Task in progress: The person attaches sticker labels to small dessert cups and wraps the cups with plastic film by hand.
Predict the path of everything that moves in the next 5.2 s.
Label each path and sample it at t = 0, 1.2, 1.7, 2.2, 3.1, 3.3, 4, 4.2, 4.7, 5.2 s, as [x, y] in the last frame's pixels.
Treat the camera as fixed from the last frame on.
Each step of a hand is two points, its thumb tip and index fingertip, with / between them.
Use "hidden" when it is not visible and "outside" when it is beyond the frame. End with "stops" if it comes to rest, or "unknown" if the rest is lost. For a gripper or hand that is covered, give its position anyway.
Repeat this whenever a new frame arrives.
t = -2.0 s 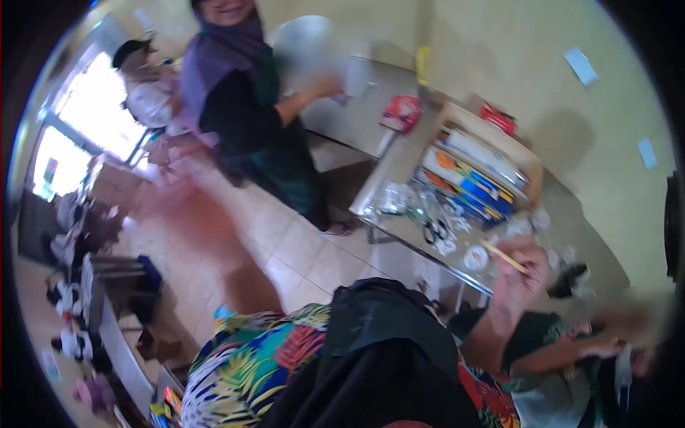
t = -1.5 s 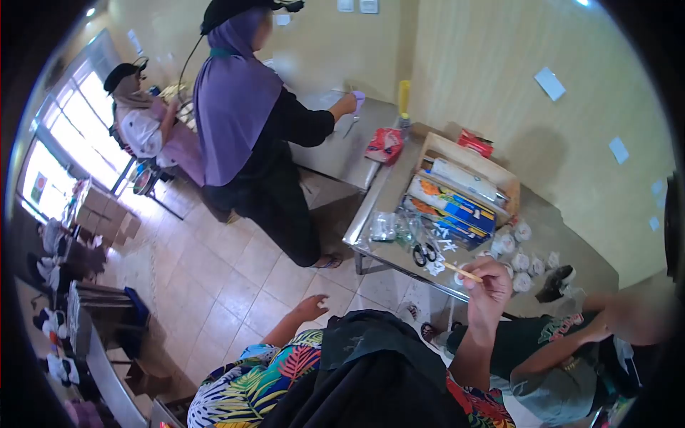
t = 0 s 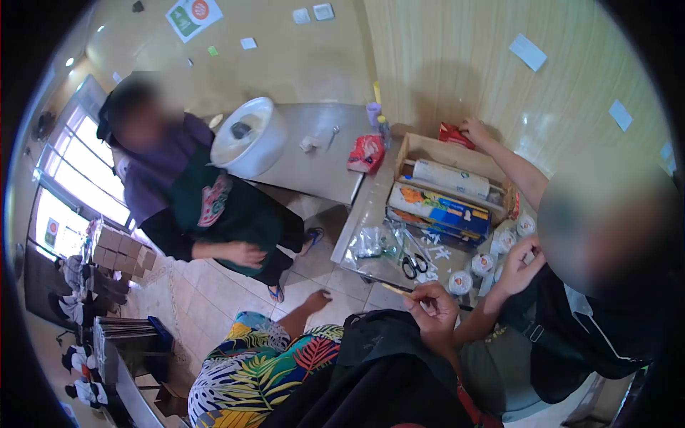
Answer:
golden biscuit: [397, 290] [397, 174] [378, 166] [342, 156] [359, 165] [362, 169] [483, 232] [513, 259] [556, 245] [479, 192]
left hand: [333, 300]/[329, 293] [312, 278]/[311, 277] [309, 271]/[308, 268] [302, 279]/[301, 278] [236, 195]/[226, 192] [171, 151]/[159, 148] [367, 184]/[382, 172] [436, 232]/[449, 219] [416, 287]/[434, 276] [378, 293]/[385, 278]
right hand: [408, 302]/[414, 295] [394, 187]/[404, 181] [379, 176]/[385, 172] [340, 164]/[350, 162] [358, 176]/[368, 170] [362, 176]/[368, 175] [483, 249]/[489, 249] [509, 275]/[515, 273] [555, 265]/[562, 262] [484, 201]/[493, 193]

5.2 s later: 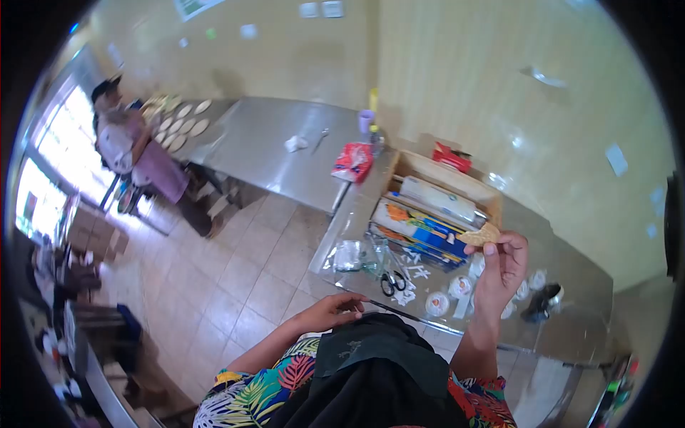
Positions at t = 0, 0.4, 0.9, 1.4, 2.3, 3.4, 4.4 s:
golden biscuit: [481, 235] [417, 251] [405, 275] [438, 267] [423, 270] [439, 259] [433, 264]
left hand: [360, 316]/[367, 301] [364, 328]/[371, 314] [343, 307]/[348, 291] [199, 185]/[179, 156] [314, 336]/[313, 343] outside [302, 280]/[294, 264]
right hand: [485, 245]/[495, 238] [427, 261]/[444, 242] [413, 287]/[425, 262] [451, 270]/[454, 255] [426, 277]/[435, 266] [443, 264]/[451, 255] [436, 269]/[444, 259]

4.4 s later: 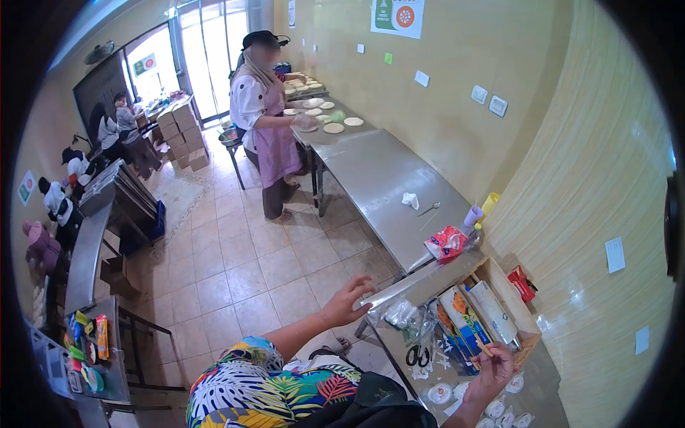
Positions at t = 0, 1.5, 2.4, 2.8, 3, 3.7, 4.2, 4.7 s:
golden biscuit: [484, 349] [487, 312] [441, 254] [410, 309] [376, 361] [333, 355] [386, 348] [396, 408]
left hand: [372, 307]/[376, 291] [316, 347]/[317, 344] [316, 300]/[316, 295] [316, 297]/[319, 303] [317, 298]/[317, 301] [267, 333]/[269, 333] [332, 219]/[338, 217] [186, 403]/outside
right hand: [484, 354]/[494, 349] [483, 319]/[493, 317] [442, 262]/[450, 261] [417, 325]/[427, 326] [377, 376]/[386, 376] [332, 366]/[342, 367] [380, 360]/[392, 362] [385, 418]/[395, 419]

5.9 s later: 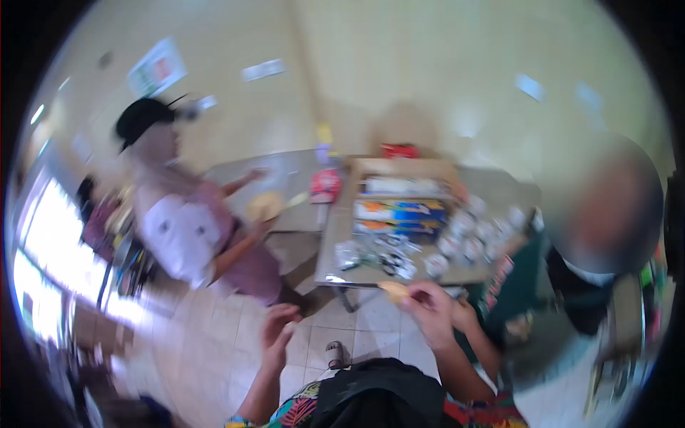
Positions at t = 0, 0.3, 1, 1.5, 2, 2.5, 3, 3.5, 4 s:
golden biscuit: [394, 290] [378, 291] [387, 229] [393, 193] [360, 170] [383, 173] [420, 179] [397, 176] [343, 175]
left hand: [295, 330]/[295, 312] [324, 357]/[321, 356] [322, 328]/[319, 327] [302, 321]/[300, 321] [308, 307]/[306, 308] [306, 307]/[305, 306] [309, 284]/[308, 283] [301, 307]/[299, 305] [308, 304]/[308, 302]
right hand: [405, 301]/[410, 292] [388, 299]/[392, 288] [392, 238]/[398, 229] [398, 200]/[404, 194] [367, 174]/[371, 168] [388, 182]/[394, 178] [422, 189]/[427, 187] [399, 177]/[408, 172] [359, 182]/[364, 171]

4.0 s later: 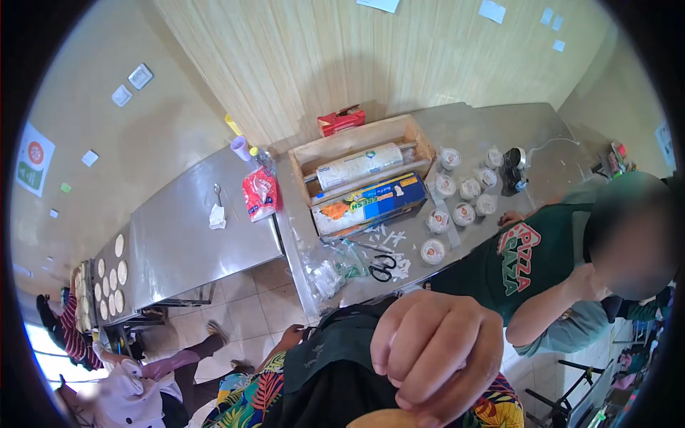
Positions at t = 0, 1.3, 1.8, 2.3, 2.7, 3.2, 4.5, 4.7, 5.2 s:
small dessert cup with labelled lid: [432, 251] [431, 251] [409, 221] [372, 196] stops
clear plastic bag of small spoons: [335, 270] [335, 270] [335, 270] [335, 270] [340, 268] [338, 270] [347, 225] stops
left hand: [305, 330]/[304, 326] [305, 262]/[304, 257] [331, 268]/[328, 262] [326, 287]/[318, 282] [346, 280]/[318, 254] [342, 284]/[319, 253] [360, 195]/[359, 194] [361, 196]/[357, 195] [360, 192]/[355, 190]
right hand: [415, 413]/[426, 412] [432, 256]/[441, 239] [407, 228]/[409, 205] [369, 208]/[366, 183] [362, 252]/[359, 246] [346, 263]/[337, 255] [385, 187]/[383, 182] stops

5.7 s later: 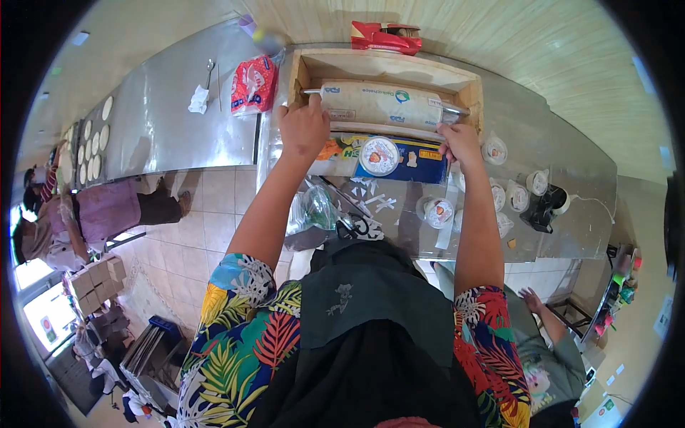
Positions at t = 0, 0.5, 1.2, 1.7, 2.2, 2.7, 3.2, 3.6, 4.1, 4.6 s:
sheet of clear plastic film: [380, 128] [379, 127] [376, 162] [375, 176] [370, 171] [380, 169] [384, 160] [380, 156] [378, 159] [374, 148]
left hand: [325, 114]/[317, 104] [324, 107]/[310, 89] [292, 155]/[282, 138] [315, 195]/[314, 190] [318, 187]/[314, 180] [403, 163]/[400, 137] [390, 170]/[388, 137] [391, 168]/[372, 127] [388, 179]/[348, 137] [345, 135]/[368, 134]
right hand: [439, 126]/[438, 136] [435, 121]/[435, 127] [478, 171]/[480, 181] [436, 205]/[435, 208] [423, 195]/[422, 197] [429, 196]/[428, 194] [401, 160]/[402, 145] [399, 163]/[401, 143] [418, 162]/[414, 151] [399, 146]/[392, 149]

